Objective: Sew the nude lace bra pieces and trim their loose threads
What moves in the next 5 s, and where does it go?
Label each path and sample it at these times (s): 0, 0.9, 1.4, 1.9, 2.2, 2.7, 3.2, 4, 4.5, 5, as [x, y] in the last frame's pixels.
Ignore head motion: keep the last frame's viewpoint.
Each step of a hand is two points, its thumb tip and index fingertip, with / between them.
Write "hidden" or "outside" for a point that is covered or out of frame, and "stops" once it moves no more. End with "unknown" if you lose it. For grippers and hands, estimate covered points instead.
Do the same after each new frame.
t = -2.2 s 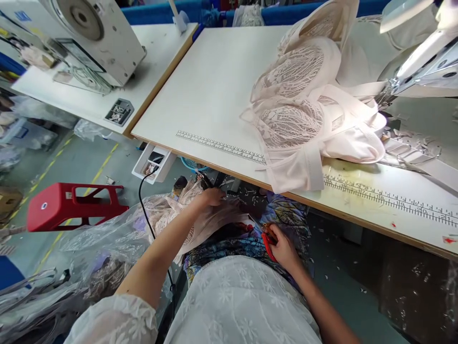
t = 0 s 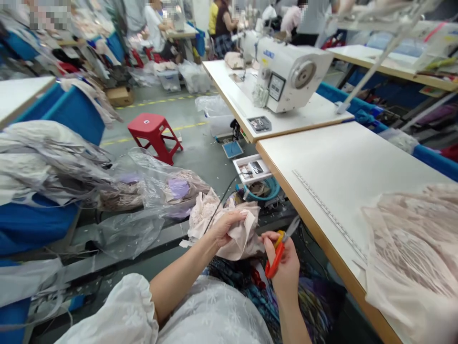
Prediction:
red and yellow scissors: [281, 247] [266, 222] [293, 267] [329, 326] outside outside outside [346, 208] [332, 244] [304, 301]
nude lace bra piece: hidden [238, 235] [221, 224] stops
nude lace bra piece: [411, 263] [411, 263] [411, 263] [411, 263] [407, 264] [362, 246] [307, 214] [280, 239] [281, 258] [262, 263]
right hand: [267, 241]/[269, 243] [247, 222]/[253, 218] unknown

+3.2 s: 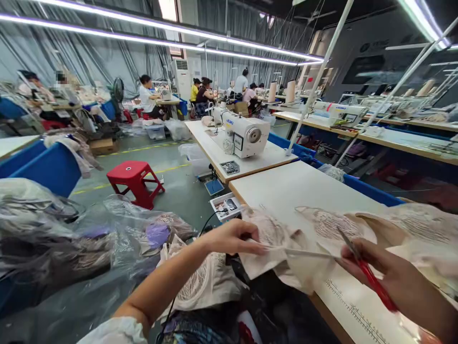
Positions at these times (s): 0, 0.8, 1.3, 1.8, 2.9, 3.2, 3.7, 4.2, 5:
red and yellow scissors: [361, 264] [286, 232] [292, 270] outside [303, 337] outside outside outside outside
nude lace bra piece: [276, 244] [290, 262] [293, 286] [265, 292] [283, 311] [273, 318] [273, 330] outside [288, 309]
left hand: [269, 253]/[251, 248] [273, 231]/[271, 240] [275, 271]/[273, 278] [266, 297]/[263, 307] [280, 322]/[275, 327] [278, 333]/[271, 340] outside outside [272, 323]/[275, 331]
right hand: [327, 257]/[336, 252] [275, 234]/[282, 232] [287, 274]/[291, 269] [268, 343]/outside [278, 328]/[284, 335] [277, 338]/outside outside outside outside

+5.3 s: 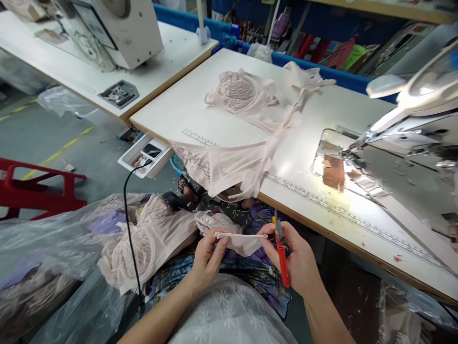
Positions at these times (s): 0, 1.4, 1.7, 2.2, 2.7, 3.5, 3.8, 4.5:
red and yellow scissors: [280, 244] [271, 229] [262, 223] [257, 223] [264, 229] [265, 243] [261, 251] [262, 245]
nude lace bra piece: [230, 235] [232, 230] [231, 231] [230, 229] [231, 232] [230, 241] [229, 244] [244, 259]
left hand: [225, 238]/[232, 239] [235, 222]/[235, 227] [235, 225]/[235, 228] [233, 219]/[229, 225] [233, 222]/[228, 229] [233, 237]/[224, 245] [236, 238]/[225, 247] [246, 289]/[240, 290]
right hand: [258, 237]/[266, 236] [253, 226]/[255, 218] [244, 223]/[246, 221] [242, 220]/[248, 221] [248, 237]/[269, 235] [261, 240]/[278, 248] [252, 253]/[276, 258] [248, 249]/[249, 238]

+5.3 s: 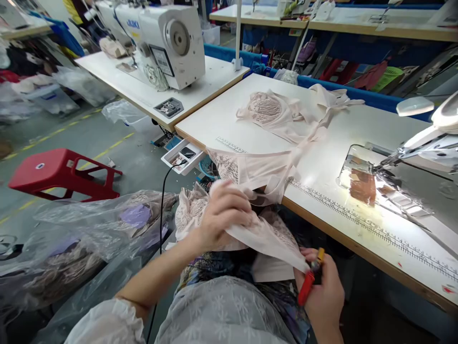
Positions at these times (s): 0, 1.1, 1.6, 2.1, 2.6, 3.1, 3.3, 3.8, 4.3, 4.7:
red and yellow scissors: [313, 273] [320, 171] [344, 159] [313, 176] [294, 212] [292, 269] [290, 262] [341, 276] [388, 286] [354, 269]
nude lace bra piece: [261, 234] [208, 222] stops
nude lace bra piece: [250, 170] [257, 174] [245, 188] [271, 241] [277, 251] [259, 250] [260, 251] [294, 252] [333, 264] [311, 275]
left hand: [243, 226]/[246, 227] [266, 204]/[266, 205] [216, 157]/[213, 168] [280, 195]/[275, 207] [274, 224]/[269, 230] [265, 238]/[264, 242] [264, 241]/[264, 244] [300, 249]/[299, 261] [328, 266]/[323, 263] [318, 265]/[307, 270]
right hand: [298, 263]/[306, 261] [319, 172]/[312, 161] [312, 167]/[321, 169] [284, 191]/[298, 187] [281, 214]/[294, 218] [279, 269]/[290, 281] [275, 260]/[294, 276] [313, 259]/[316, 258] [334, 264]/[344, 270] [313, 266]/[325, 272]

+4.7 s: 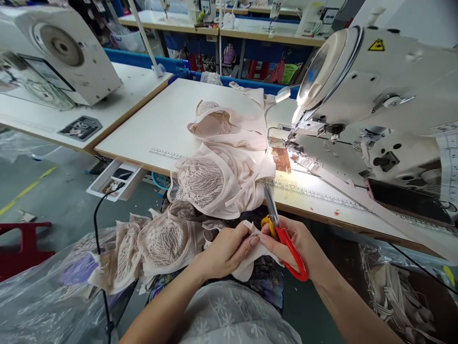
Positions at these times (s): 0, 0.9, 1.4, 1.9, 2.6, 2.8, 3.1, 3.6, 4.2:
red and yellow scissors: [278, 229] [268, 234] [284, 240] [281, 235] [277, 227] [249, 235] [256, 230] [257, 226] [255, 218]
nude lace bra piece: [247, 250] [239, 249] [238, 245] [240, 241] [233, 234] [229, 230] [228, 232] [226, 231] [221, 234]
left hand: [256, 238]/[253, 246] [245, 236]/[248, 239] [231, 233]/[235, 239] [228, 237]/[235, 232] [223, 229]/[224, 221] [226, 236]/[238, 221] [230, 226]/[233, 234] [228, 220]/[227, 227] [221, 215]/[217, 224]
right hand: [251, 241]/[265, 241] [244, 239]/[253, 239] [259, 239]/[259, 238] unknown

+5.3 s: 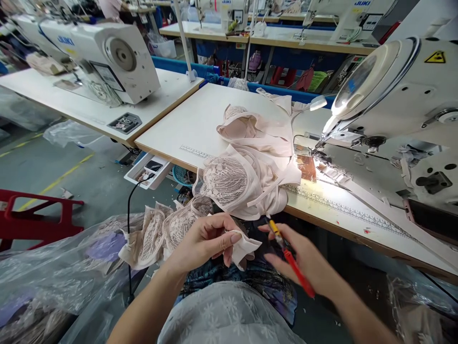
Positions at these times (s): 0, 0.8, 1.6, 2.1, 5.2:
red and yellow scissors: [286, 251] [275, 257] [220, 259] [222, 256] hidden
nude lace bra piece: [242, 247] [233, 259] [217, 228] [218, 223] hidden
black cable: [128, 212] hidden [133, 231] [100, 226] hidden
left hand: [245, 235]/[239, 243] [218, 252]/[225, 253] [163, 240]/[159, 229] [121, 221]/[118, 220] unknown
right hand: [264, 253]/[262, 234] [262, 250]/[271, 246] [217, 260]/[222, 247] [221, 254]/[221, 243] unknown

